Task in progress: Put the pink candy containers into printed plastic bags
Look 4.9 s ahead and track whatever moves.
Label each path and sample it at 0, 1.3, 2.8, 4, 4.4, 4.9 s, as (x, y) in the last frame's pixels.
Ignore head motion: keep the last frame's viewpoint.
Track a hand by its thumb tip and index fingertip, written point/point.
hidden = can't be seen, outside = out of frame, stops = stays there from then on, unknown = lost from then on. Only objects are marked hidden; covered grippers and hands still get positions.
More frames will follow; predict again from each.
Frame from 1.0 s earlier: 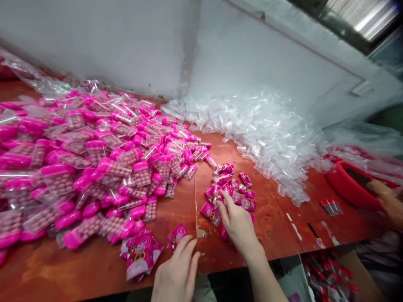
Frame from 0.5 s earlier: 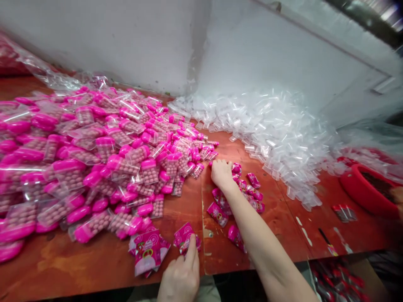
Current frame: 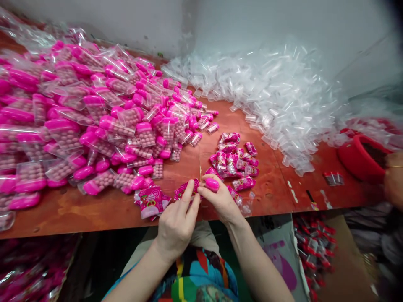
small pink-capped candy container: (211, 185) (223, 201) (203, 203) (202, 203) (202, 200) (198, 203)
pink printed plastic bag: (186, 190) (191, 196) (197, 199) (195, 192) (197, 194) (194, 196)
left hand: (193, 207)/(201, 196) (191, 193)/(187, 206) (201, 201)/(201, 216) (202, 197)/(199, 206) (204, 198)/(200, 207) (198, 194)/(198, 206)
right hand: (199, 189)/(204, 181) (216, 196)/(214, 194) (202, 207)/(200, 189) (205, 209)/(202, 192) (204, 204)/(201, 194) (205, 204)/(202, 196)

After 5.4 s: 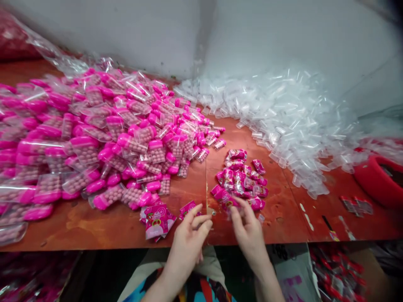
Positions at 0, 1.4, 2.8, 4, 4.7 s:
small pink-capped candy container: (203, 155) (204, 184) (222, 213) (222, 215) (219, 219)
pink printed plastic bag: (188, 211) (193, 215) (208, 229) (206, 228) (204, 225)
left hand: (208, 220)/(206, 209) (188, 236)/(196, 217) (208, 225)/(198, 242) (209, 225)/(204, 243) (210, 221)/(203, 239)

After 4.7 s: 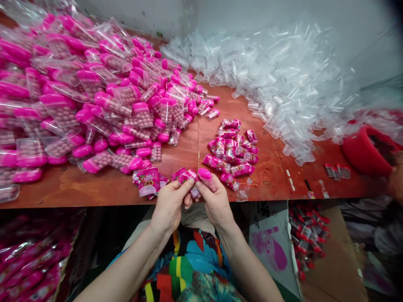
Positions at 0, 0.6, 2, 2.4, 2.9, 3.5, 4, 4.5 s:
small pink-capped candy container: (206, 178) (210, 174) (203, 193) (201, 192) (202, 191) (200, 191) (198, 191) (196, 187)
left hand: (197, 178)/(191, 194) (196, 176)/(195, 193) (198, 176)/(190, 196) (201, 180)/(196, 193) (199, 182)/(198, 192) (200, 180)/(197, 194) (202, 186)/(197, 195) (202, 187)/(200, 200)
right hand: (198, 182)/(199, 179) (202, 177)/(202, 177) (198, 197)/(197, 203) (202, 193)/(199, 203) (197, 195)/(201, 181) (194, 199)/(201, 178) (192, 198)/(197, 179) (199, 200)/(200, 182)

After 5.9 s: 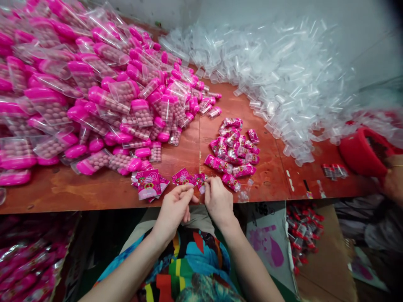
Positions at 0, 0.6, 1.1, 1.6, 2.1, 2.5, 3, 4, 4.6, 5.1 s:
small pink-capped candy container: hidden hidden hidden hidden (201, 172) (208, 181) (203, 188) (204, 189) (201, 188) (199, 190)
pink printed plastic bag: (200, 182) (184, 171) (168, 163) (160, 161) (184, 172) (199, 177) (200, 180) (201, 181) (195, 177) (194, 176)
left hand: (196, 188)/(195, 188) (193, 170)/(185, 184) (172, 153)/(166, 169) (166, 152)/(161, 162) (184, 161)/(178, 172) (197, 167)/(193, 180) (204, 175)/(201, 186) (203, 178)/(202, 192) (201, 180)/(198, 194) (201, 183)/(202, 200)
right hand: (207, 184)/(205, 185) (195, 171)/(200, 168) (178, 147)/(174, 146) (182, 149)/(183, 135) (205, 169)/(200, 164) (211, 181)/(208, 174) (206, 189)/(206, 172) (203, 198)/(209, 176) (201, 196)/(203, 176) (205, 191)/(201, 176)

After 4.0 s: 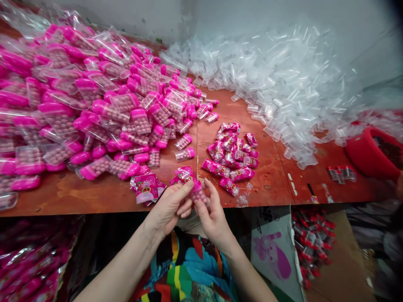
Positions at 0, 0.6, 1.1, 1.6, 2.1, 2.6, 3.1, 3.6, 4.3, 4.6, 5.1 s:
small pink-capped candy container: (200, 193) (196, 193) (195, 194) (198, 191) (231, 161) hidden hidden hidden hidden hidden hidden
pink printed plastic bag: (195, 185) (190, 181) (190, 180) (196, 188) (230, 159) hidden hidden hidden hidden hidden hidden
pink printed plastic bag: (180, 175) (180, 175) (180, 175) (180, 175) (180, 175) (175, 183) (176, 185) (178, 185) (182, 183) (181, 182) (176, 174)
left hand: (197, 182)/(197, 196) (196, 184)/(194, 198) (197, 187)/(197, 204) (199, 187)/(196, 198) (194, 198)/(196, 197) (185, 196)/(186, 201) (184, 195)/(185, 196) (190, 196)/(190, 194) unknown
right hand: (199, 203)/(205, 180) (197, 201)/(200, 180) (200, 195)/(198, 180) (199, 197)/(201, 179) (229, 171)/(238, 156) (184, 185)/(187, 186) (191, 181)/(190, 185) (193, 182)/(189, 176) (193, 182)/(194, 169) (192, 182)/(192, 172) (190, 178)/(186, 171)

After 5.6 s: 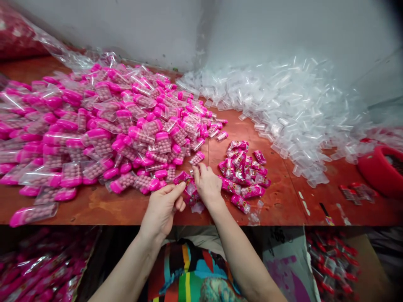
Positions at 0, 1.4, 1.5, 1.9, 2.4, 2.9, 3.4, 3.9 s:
small pink-capped candy container: (195, 173) (202, 210) (203, 212) (205, 209) (206, 212) (207, 215) (211, 216) (207, 213)
pink printed plastic bag: (183, 180) (192, 192) (190, 193) (196, 201) (201, 205) (200, 203) stops
left hand: (188, 184)/(180, 197) (197, 193)/(196, 204) (199, 194)/(199, 208) (203, 201)/(205, 216) (196, 199)/(189, 196) (207, 204)/(202, 214) (209, 207)/(210, 219) (207, 203)/(208, 219)
right hand: (195, 169)/(197, 168) (203, 216)/(207, 198) (204, 213)/(208, 196) (205, 215)/(208, 197) (211, 215)/(207, 200) (212, 221)/(210, 202) (214, 214)/(209, 198) (211, 215)/(210, 199)

